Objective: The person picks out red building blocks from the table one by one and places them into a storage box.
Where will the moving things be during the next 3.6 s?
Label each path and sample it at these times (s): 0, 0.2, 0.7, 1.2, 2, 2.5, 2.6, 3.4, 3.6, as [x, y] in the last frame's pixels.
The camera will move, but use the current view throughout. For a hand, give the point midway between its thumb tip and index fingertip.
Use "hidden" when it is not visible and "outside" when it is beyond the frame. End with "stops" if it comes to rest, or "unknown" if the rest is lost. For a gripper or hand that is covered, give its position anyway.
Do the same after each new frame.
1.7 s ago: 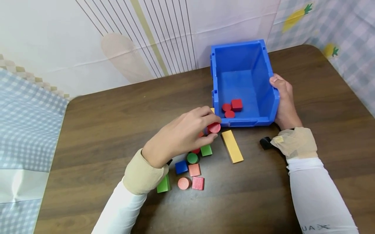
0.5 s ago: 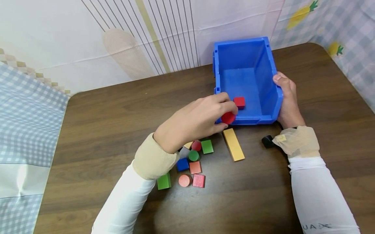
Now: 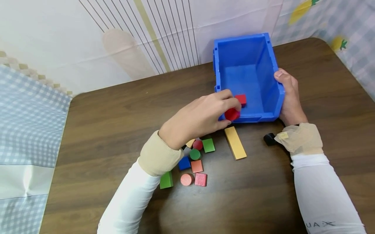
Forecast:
wide red cylinder block: [232, 114] [235, 114] [237, 112] [242, 111] [245, 105] [246, 102] [247, 102] [248, 95] [249, 95]
left hand: [236, 119] [238, 118] [241, 117] [245, 115] [249, 109] [250, 106] [250, 106] [253, 99] [254, 97]

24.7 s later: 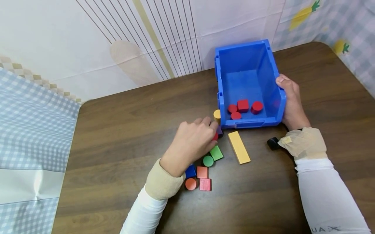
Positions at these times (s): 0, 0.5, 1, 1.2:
small red cylinder block: [216, 137] [219, 135] [221, 132] [221, 131]

